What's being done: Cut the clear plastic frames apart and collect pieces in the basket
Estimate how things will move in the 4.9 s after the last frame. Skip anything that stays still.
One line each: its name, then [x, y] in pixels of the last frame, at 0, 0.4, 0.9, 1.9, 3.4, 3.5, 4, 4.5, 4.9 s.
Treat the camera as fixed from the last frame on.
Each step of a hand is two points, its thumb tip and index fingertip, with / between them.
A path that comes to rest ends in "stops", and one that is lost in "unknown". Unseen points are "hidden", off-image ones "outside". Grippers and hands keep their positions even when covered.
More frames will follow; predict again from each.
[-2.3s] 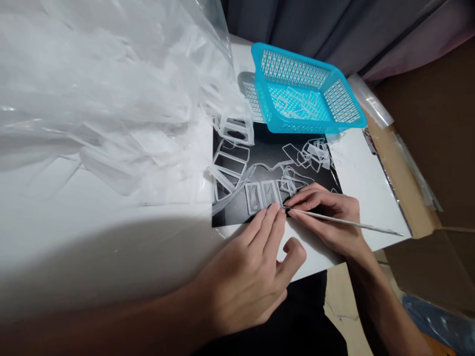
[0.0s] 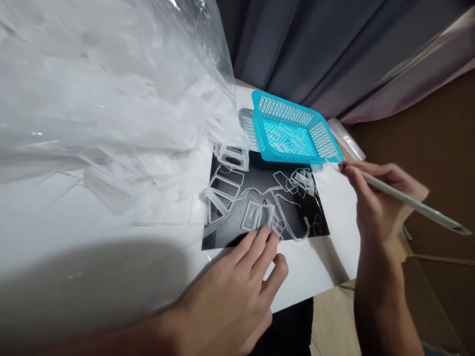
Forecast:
long metal craft knife: [405, 199] [390, 243] [360, 259] [321, 241] [328, 243] [328, 244] [335, 264] [307, 292] [321, 248]
clear plastic frame: [266, 218] [267, 220] [267, 220] [268, 217] [268, 219] [268, 220] [269, 218] [266, 217] [282, 210]
left hand: [278, 298]/[280, 257] [279, 304]/[291, 257] [278, 301]/[288, 256] [280, 293]/[282, 268] [285, 290]/[280, 279] [285, 290]/[280, 278] [280, 287]/[277, 276] [280, 291]/[276, 275] [278, 294]/[274, 276]
right hand: [347, 165]/[355, 173] [306, 204]/[314, 213] [303, 223]/[303, 227] [271, 234]/[280, 245] [278, 236]/[279, 240] [278, 237]/[278, 240] [280, 243]/[278, 250] [281, 243]/[271, 246] [291, 214]/[285, 219]

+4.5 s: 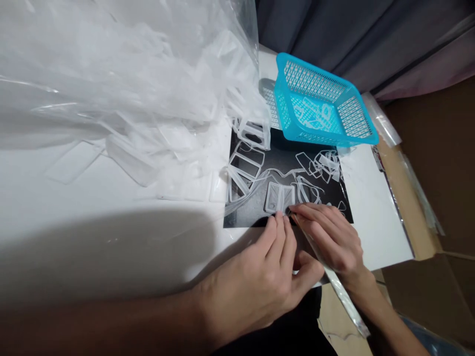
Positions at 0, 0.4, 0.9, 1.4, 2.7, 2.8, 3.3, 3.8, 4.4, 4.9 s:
long metal craft knife: [330, 275] [349, 233] [440, 194] [462, 178] [356, 239] [356, 237] [334, 276] [351, 260] [355, 238] [354, 236]
clear plastic frame with excess trim: [273, 198] [273, 198] [273, 198] [273, 198] [291, 188] stops
clear plastic frame: [287, 198] [305, 192] [365, 151] [350, 152] hidden hidden hidden hidden hidden hidden
left hand: [301, 271]/[295, 256] [297, 274]/[293, 257] [296, 273]/[294, 252] [289, 260]/[299, 226] [294, 269]/[306, 236] [294, 267]/[304, 237] [296, 269]/[299, 239] [295, 271]/[299, 237] [293, 265]/[295, 233] [294, 265]/[297, 229]
right hand: [301, 225]/[291, 227] [314, 196]/[308, 201] [383, 154]/[382, 163] [368, 158]/[371, 163] [301, 213]/[302, 221] [301, 213]/[303, 222] [305, 231]/[294, 227] [301, 219]/[298, 225] [301, 212]/[301, 216] [300, 210]/[299, 216]

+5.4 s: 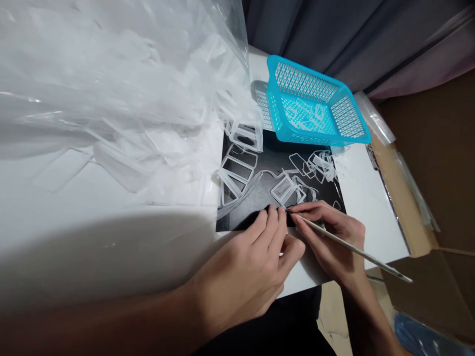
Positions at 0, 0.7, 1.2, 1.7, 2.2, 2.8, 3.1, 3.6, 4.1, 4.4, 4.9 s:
long metal craft knife: [349, 246] [349, 247] [335, 258] [362, 228] [443, 212] [461, 208] [439, 243] [391, 259] [394, 270] [402, 287] [391, 275]
clear plastic frame with excess trim: [284, 190] [284, 190] [285, 190] [299, 183] [328, 171] [326, 183] [302, 190] [294, 210] [292, 208] [292, 202] [286, 201]
left hand: [288, 266]/[290, 229] [288, 268]/[292, 232] [286, 269]/[288, 240] [285, 270]/[288, 237] [283, 267]/[288, 238] [288, 266]/[296, 238] [307, 219]/[308, 248] [308, 208]/[295, 234] [289, 202]/[281, 228] [288, 202]/[275, 228] [277, 193]/[267, 223]
right hand: [295, 216]/[296, 227] [294, 217]/[294, 223] [298, 212]/[295, 218] [323, 182]/[320, 190] [366, 155]/[369, 166] [359, 174]/[368, 184] [333, 204]/[344, 213] [302, 238]/[311, 245] [305, 233]/[311, 237] [306, 243]/[308, 246] [333, 265]/[330, 263]

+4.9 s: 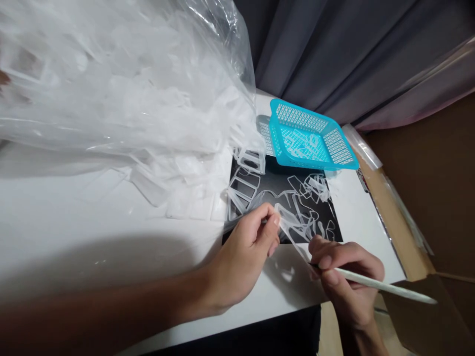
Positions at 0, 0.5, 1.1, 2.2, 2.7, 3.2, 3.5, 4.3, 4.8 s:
long metal craft knife: [375, 283] [406, 256] [410, 211] [464, 269] [417, 269] [335, 173] [359, 254] [310, 259] [397, 281]
clear plastic frame with excess trim: [288, 218] [291, 204] [288, 213] hidden hidden [291, 222] [289, 227] [295, 212] [301, 217]
thin clear plastic ring: [298, 247] [356, 257] [346, 214] [337, 202] [341, 210] hidden hidden hidden hidden
left hand: [280, 210]/[271, 237] [285, 211]/[278, 232] [291, 218]/[281, 238] [287, 243]/[283, 253] [293, 241]/[285, 251] [289, 224]/[273, 244] [281, 218]/[269, 243] [290, 267]/[297, 270] [294, 276]/[309, 248]
right hand: [328, 275]/[326, 274] [382, 223]/[367, 225] [351, 170]/[331, 180] [376, 211]/[370, 198] [350, 215]/[360, 217] [344, 146]/[349, 158] [322, 199]/[337, 210] [295, 214]/[315, 239] [355, 234]/[336, 229]

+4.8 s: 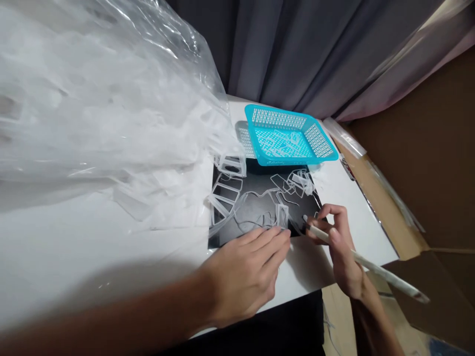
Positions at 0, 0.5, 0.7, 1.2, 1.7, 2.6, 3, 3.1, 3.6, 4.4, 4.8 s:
long metal craft knife: [367, 264] [323, 225] [330, 221] [331, 228] [334, 237] [334, 256] [323, 254] [323, 249] [355, 197] [339, 244] [337, 261]
left hand: [278, 273]/[291, 244] [279, 272]/[286, 240] [279, 275]/[286, 241] [279, 273]/[289, 242] [275, 270]/[287, 238] [277, 260]/[290, 235] stops
right hand: [327, 225]/[316, 222] [293, 225]/[293, 223] [300, 223]/[296, 222] [301, 230]/[296, 226] [300, 234]/[289, 230] [299, 240]/[299, 243] [295, 230]/[290, 232] [296, 224]/[292, 228] [316, 183]/[320, 188] [301, 237]/[298, 236] [295, 240]/[295, 242]

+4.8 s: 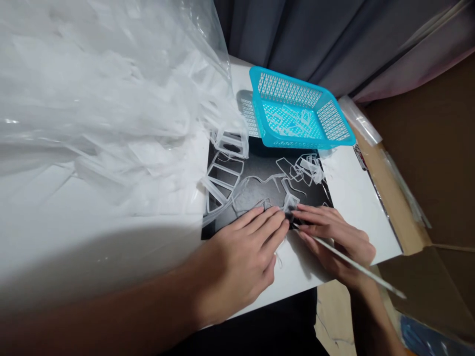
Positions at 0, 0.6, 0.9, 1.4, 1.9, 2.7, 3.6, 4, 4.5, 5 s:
long metal craft knife: [349, 260] [329, 260] [349, 242] [387, 193] [370, 250] [380, 268] [368, 232] [388, 228] [372, 218] [329, 243]
clear plastic frame with excess trim: [291, 205] [292, 202] [298, 200] [334, 167] [293, 205] [293, 209] hidden hidden hidden hidden
left hand: [279, 255]/[290, 224] [279, 257]/[291, 224] [279, 259]/[290, 223] [278, 260]/[290, 226] [273, 244]/[286, 214] [273, 241]/[287, 211] [275, 250]/[281, 212] [275, 255]/[277, 218] [275, 252]/[279, 213] [276, 251]/[281, 212]
right hand: [300, 232]/[300, 236] [298, 227]/[295, 235] [317, 204]/[317, 211] [347, 170]/[347, 173] [321, 213]/[322, 213] [369, 242]/[327, 202] [348, 210]/[343, 208] [371, 199]/[371, 204] [349, 187]/[341, 192] [303, 222]/[310, 224]

